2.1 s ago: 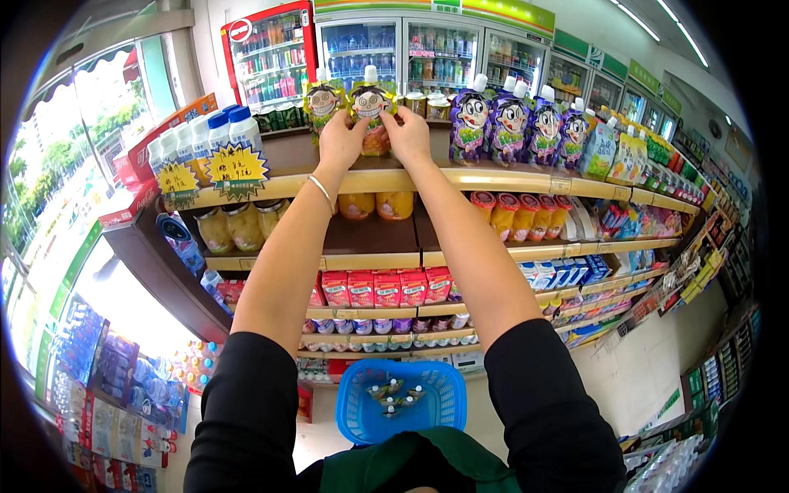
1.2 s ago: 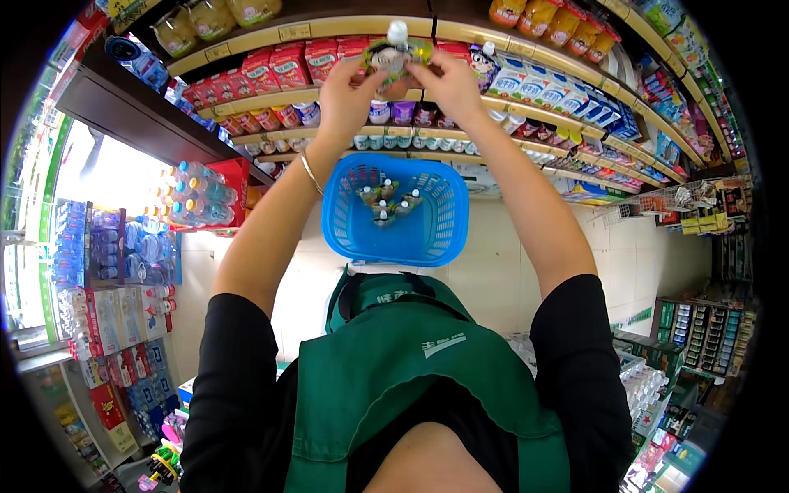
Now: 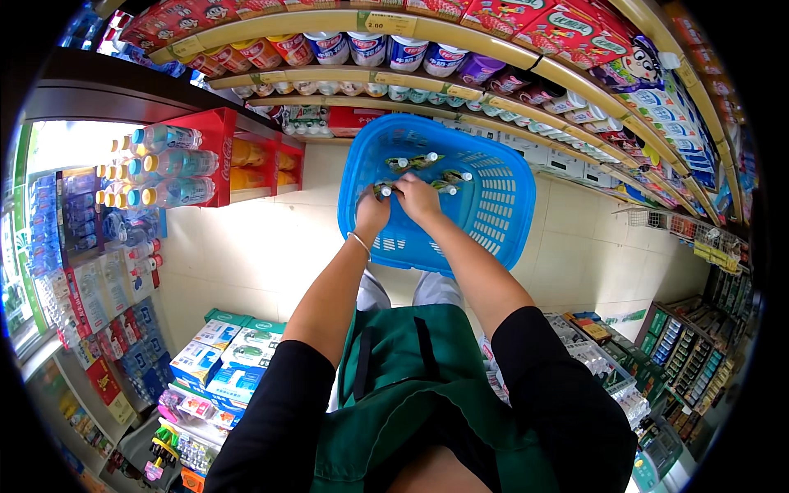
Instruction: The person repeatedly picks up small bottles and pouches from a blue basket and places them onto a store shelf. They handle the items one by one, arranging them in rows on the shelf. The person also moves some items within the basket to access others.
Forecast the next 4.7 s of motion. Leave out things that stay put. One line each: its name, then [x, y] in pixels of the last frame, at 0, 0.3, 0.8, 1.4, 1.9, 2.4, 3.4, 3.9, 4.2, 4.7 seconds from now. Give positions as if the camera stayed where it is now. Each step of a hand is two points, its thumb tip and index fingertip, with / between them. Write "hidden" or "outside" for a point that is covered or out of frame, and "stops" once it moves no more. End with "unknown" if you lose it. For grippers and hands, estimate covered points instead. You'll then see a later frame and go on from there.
yellow-green cartoon drink pouch: hidden hidden hidden hidden hidden hidden hidden [561, 72] [486, 174] [449, 210]
left hand: [387, 194]/[374, 183] [390, 188]/[375, 176] [400, 190]/[387, 174] outside unknown
right hand: [395, 191]/[394, 187] [401, 186]/[396, 182] [404, 189]/[403, 172] outside unknown

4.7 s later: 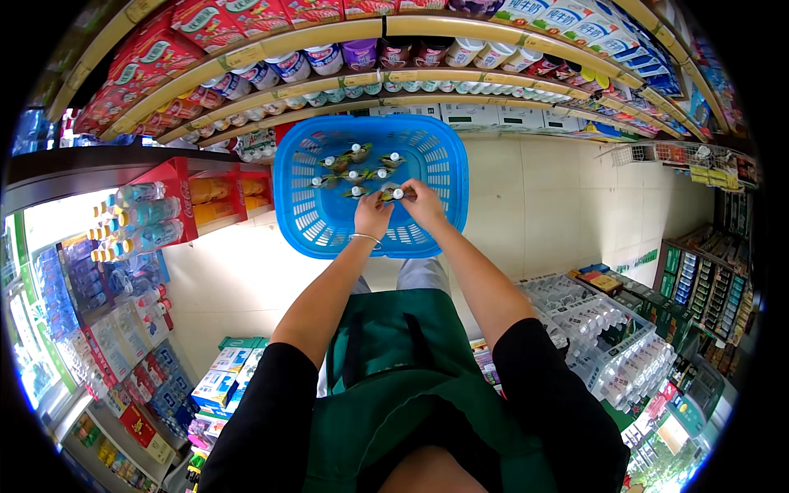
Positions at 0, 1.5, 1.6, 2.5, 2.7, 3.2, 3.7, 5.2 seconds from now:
purple cartoon drink pouch: hidden hidden hidden hidden hidden hidden [460, 3] [378, 211]
left hand: [392, 205]/[381, 194] outside outside unknown
right hand: [399, 197]/[402, 188] outside outside unknown

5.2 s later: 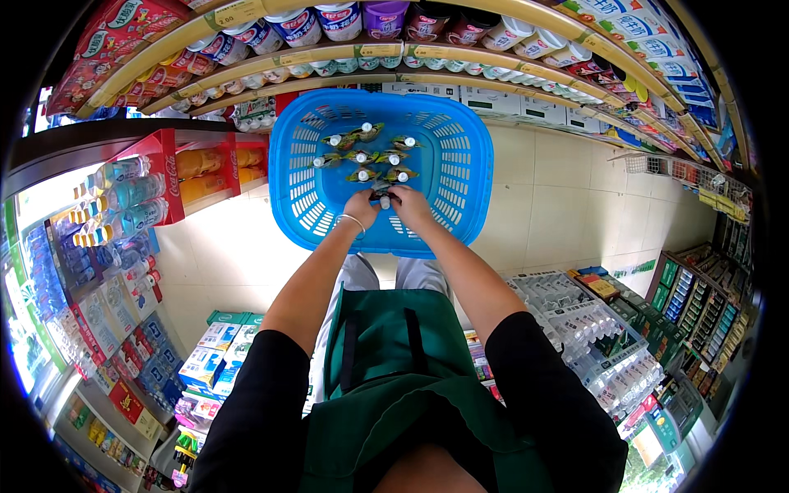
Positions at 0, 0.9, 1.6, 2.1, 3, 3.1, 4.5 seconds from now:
left hand: [381, 207]/[374, 194] [341, 145]/[338, 131] [333, 141]/[331, 130] unknown
right hand: [391, 199]/[388, 190] [350, 148]/[345, 139] [357, 138]/[356, 122] unknown

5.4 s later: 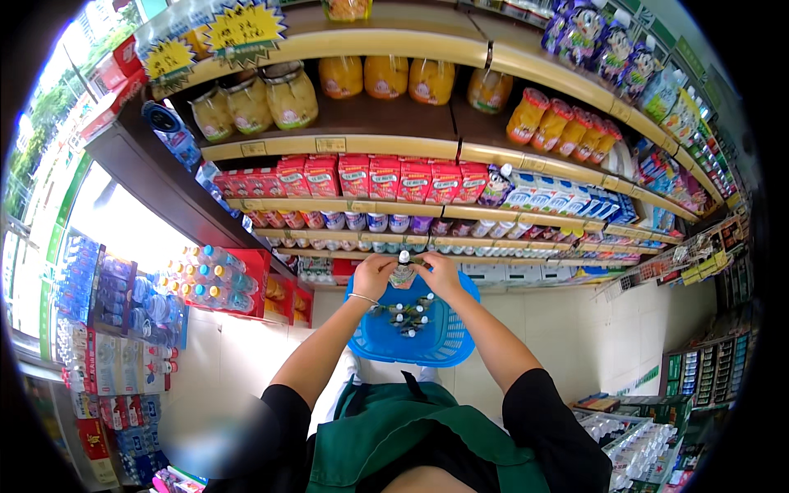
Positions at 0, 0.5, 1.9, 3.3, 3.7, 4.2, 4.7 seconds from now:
yellow-green cartoon drink pouch: [403, 271] [404, 209] outside hidden hidden hidden hidden
left hand: [393, 266]/[394, 262] [388, 193]/[386, 195] [342, 14]/outside [408, 232]/[406, 205] [413, 302]/[411, 290] [421, 307]/[419, 297] [428, 293]/[424, 282]
right hand: [410, 268]/[417, 264] [401, 224]/[412, 193] outside [409, 226]/[409, 204] [429, 297]/[429, 285] [430, 305]/[429, 301] [438, 283]/[439, 277]

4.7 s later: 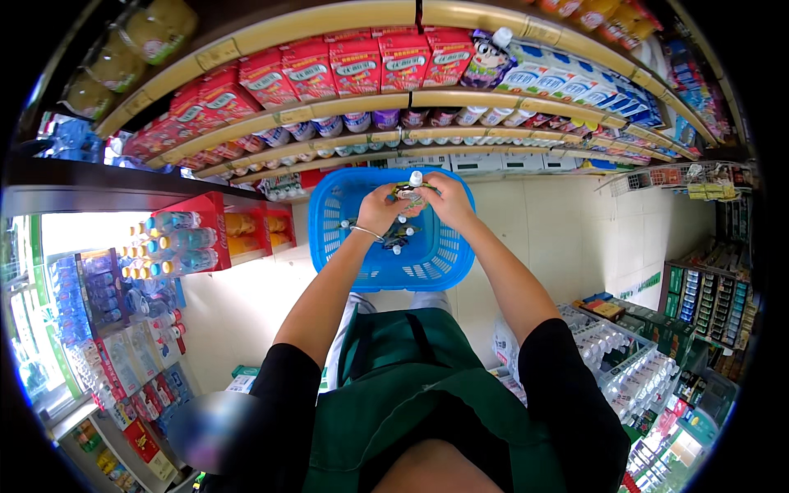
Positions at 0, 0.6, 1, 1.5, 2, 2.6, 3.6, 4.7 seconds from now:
yellow-green cartoon drink pouch: [411, 197] [385, 14] hidden hidden hidden hidden hidden hidden
yellow-green cartoon drink pouch: [375, 229] [375, 229] [375, 229] [375, 229] [375, 229] [375, 229] [378, 221] [367, 152]
left hand: [408, 202]/[402, 187] [373, 26]/[364, 16] unknown
right hand: [418, 190]/[418, 182] [400, 53]/[413, 25] unknown

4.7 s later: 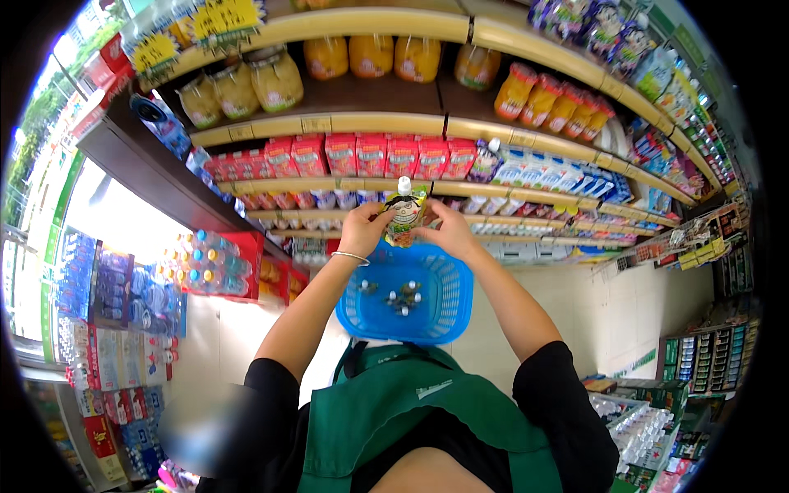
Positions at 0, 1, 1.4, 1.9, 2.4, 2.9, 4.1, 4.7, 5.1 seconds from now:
yellow-green cartoon drink pouch: [404, 216] outside outside outside outside outside hidden hidden hidden
left hand: [391, 214]/[387, 216] outside [366, 8]/outside [361, 9]/outside outside outside [409, 258]/[407, 244] [402, 297]/[400, 292] [407, 282]/[407, 281]
right hand: [413, 228]/[419, 205] outside outside outside outside outside [417, 254]/[418, 246] [418, 294]/[416, 287] [423, 284]/[423, 282]

